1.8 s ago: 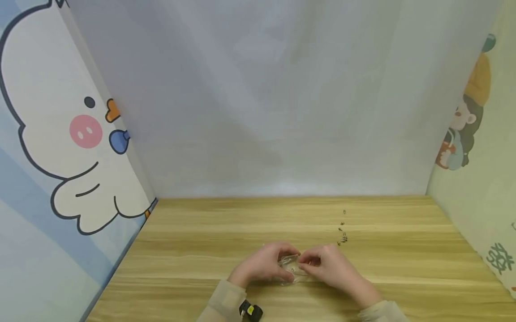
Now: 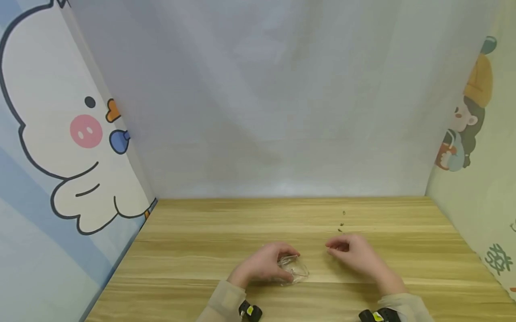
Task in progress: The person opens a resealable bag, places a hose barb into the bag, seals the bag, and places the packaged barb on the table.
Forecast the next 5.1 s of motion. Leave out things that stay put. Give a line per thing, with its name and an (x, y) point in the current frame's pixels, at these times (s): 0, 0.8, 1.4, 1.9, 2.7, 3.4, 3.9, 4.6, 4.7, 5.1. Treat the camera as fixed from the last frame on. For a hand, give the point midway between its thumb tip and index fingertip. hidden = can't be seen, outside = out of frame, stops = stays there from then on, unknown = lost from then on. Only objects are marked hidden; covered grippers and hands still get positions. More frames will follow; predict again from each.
small metal hose barb: (338, 245) (338, 245) (338, 244) (337, 245) (338, 247) (334, 248) (328, 251) (313, 256) (311, 257) (306, 260)
right hand: (319, 244) (335, 240) (329, 240) (329, 242) (329, 245) (326, 244) (320, 247) (306, 252) (305, 253) (300, 256)

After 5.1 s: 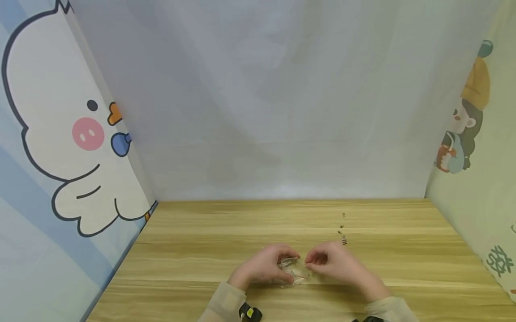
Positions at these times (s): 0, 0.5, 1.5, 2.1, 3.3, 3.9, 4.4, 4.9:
right hand: (300, 260) (297, 263) (295, 262) (315, 247) (341, 234) (333, 221) stops

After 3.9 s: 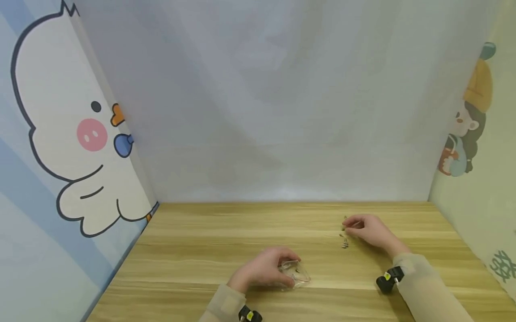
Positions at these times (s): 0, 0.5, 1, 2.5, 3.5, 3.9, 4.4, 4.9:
small metal hose barb: (343, 229) (343, 229) (343, 230) (341, 230) (312, 260) (300, 272) stops
right hand: (335, 223) (334, 225) (334, 226) (333, 226) (307, 255) (296, 267) stops

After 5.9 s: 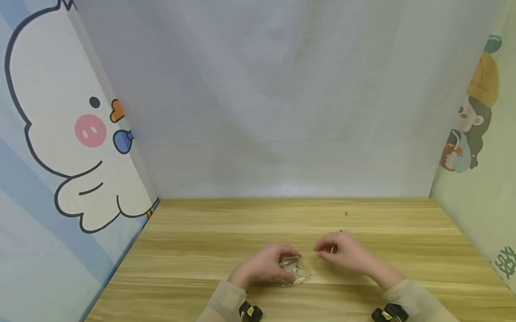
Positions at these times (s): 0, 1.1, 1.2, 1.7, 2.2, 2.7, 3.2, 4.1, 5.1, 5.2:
small metal hose barb: (341, 231) (341, 231) (341, 231) (341, 230) (341, 229) (341, 230) (341, 230) (342, 229) (332, 232) (329, 234)
right hand: (310, 247) (332, 224) (332, 223) (332, 225) (332, 226) (332, 227) (333, 227) (334, 226) (325, 230) (323, 232)

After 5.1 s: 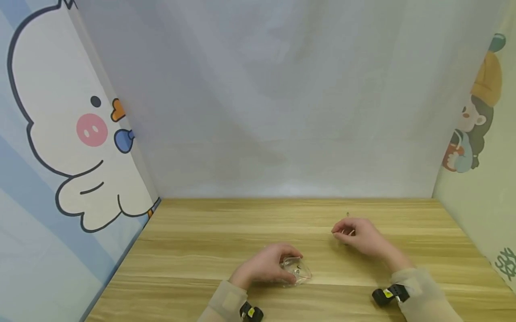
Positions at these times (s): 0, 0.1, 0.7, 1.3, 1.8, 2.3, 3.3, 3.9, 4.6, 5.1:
small metal hose barb: (333, 233) (330, 235) (313, 250) (305, 265) (300, 266) (301, 267) hidden hidden hidden hidden
right hand: (326, 230) (323, 232) (309, 246) (300, 260) (297, 262) (298, 261) (302, 258) (312, 249) (333, 235) (337, 231)

